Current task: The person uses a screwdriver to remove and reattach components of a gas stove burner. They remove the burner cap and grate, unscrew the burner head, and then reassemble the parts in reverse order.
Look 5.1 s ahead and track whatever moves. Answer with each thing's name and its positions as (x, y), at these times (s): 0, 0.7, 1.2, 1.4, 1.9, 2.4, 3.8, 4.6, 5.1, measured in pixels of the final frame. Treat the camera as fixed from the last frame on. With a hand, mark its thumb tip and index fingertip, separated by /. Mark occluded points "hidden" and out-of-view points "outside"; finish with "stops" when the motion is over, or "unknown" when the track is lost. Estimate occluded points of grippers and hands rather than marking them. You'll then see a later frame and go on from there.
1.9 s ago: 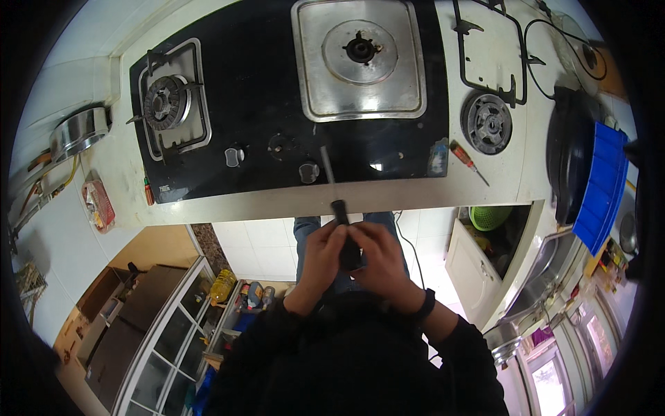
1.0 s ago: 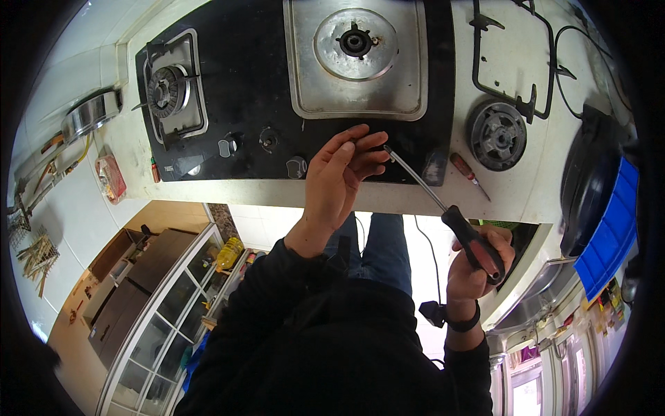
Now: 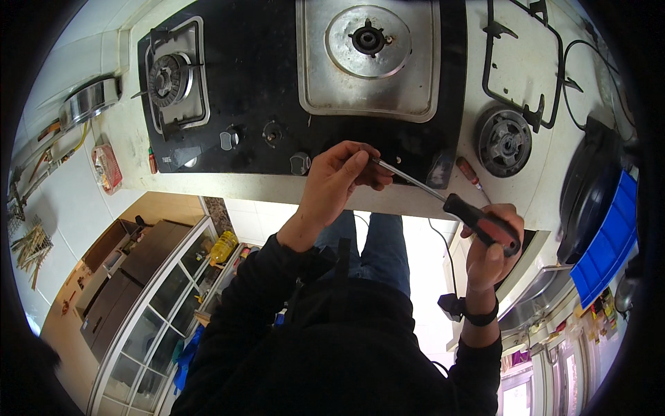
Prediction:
large black and red screwdriver: (455, 205) (479, 171) (414, 53) (397, 43) (392, 37) (407, 46) (412, 47) (392, 35) (383, 43)
small metal screw: (371, 158) (384, 149) hidden hidden hidden (365, 59) (373, 60) hidden hidden
left hand: (358, 153)/(375, 154) (369, 157)/(379, 144) (379, 60)/(376, 51) (378, 58)/(372, 48) (376, 59)/(365, 53) (365, 66)/(358, 57) (377, 65)/(370, 57) (377, 61)/(368, 55) (374, 61)/(361, 57)
right hand: (496, 251)/(494, 203) (538, 205)/(533, 162) (445, 71)/(438, 27) (403, 57)/(414, 28) (403, 62)/(408, 34) (437, 52)/(442, 25) (448, 57)/(447, 22) (406, 63)/(409, 30) (400, 72)/(393, 41)

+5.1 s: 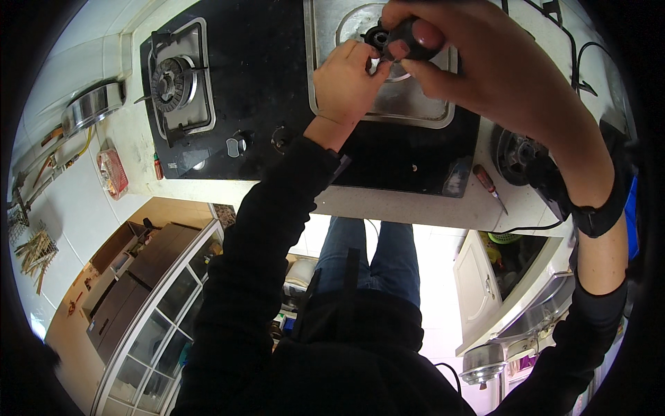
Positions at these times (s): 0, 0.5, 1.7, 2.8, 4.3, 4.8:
large black and red screwdriver: (403, 44) (474, 54) (449, 4) hidden (532, 101) (507, 108)
small metal screw: hidden (368, 64) hidden hidden (357, 109) (397, 117)
left hand: (387, 62)/(374, 58) (371, 68)/(364, 60) outside outside (352, 121)/(354, 102) (384, 132)/(389, 116)
right hand: (421, 77)/(414, 42) (513, 74)/(501, 30) (443, 8)/outside outside (571, 62)/(565, 40) (594, 103)/(578, 80)

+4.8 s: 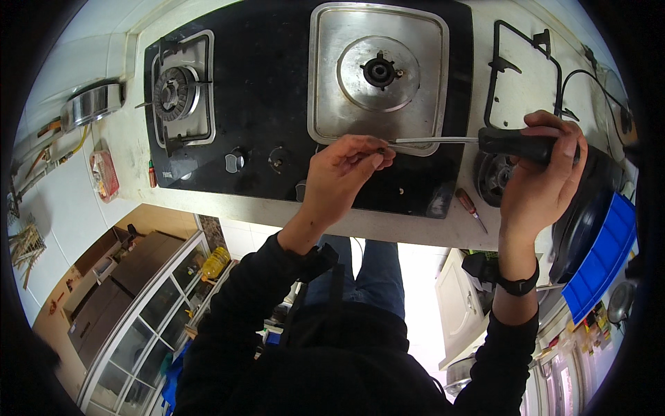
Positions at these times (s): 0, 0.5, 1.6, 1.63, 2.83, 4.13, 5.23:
large black and red screwdriver: (488, 140) (480, 146) (454, 89) (451, 87) (420, 80) (404, 82) (403, 76)
small metal screw: (389, 145) (385, 154) (384, 99) (384, 98) hidden hidden hidden
left hand: (376, 158)/(382, 143) (375, 164)/(382, 147) (381, 110)/(372, 102) (382, 109)/(373, 101) (387, 93)/(376, 92) (385, 92)/(374, 88) (379, 94)/(371, 84)
right hand: (568, 135)/(556, 113) (554, 135)/(544, 112) (503, 71)/(511, 30) (498, 68)/(511, 33) (390, 92)/(419, 55) (428, 100)/(400, 90) (423, 93)/(409, 67)

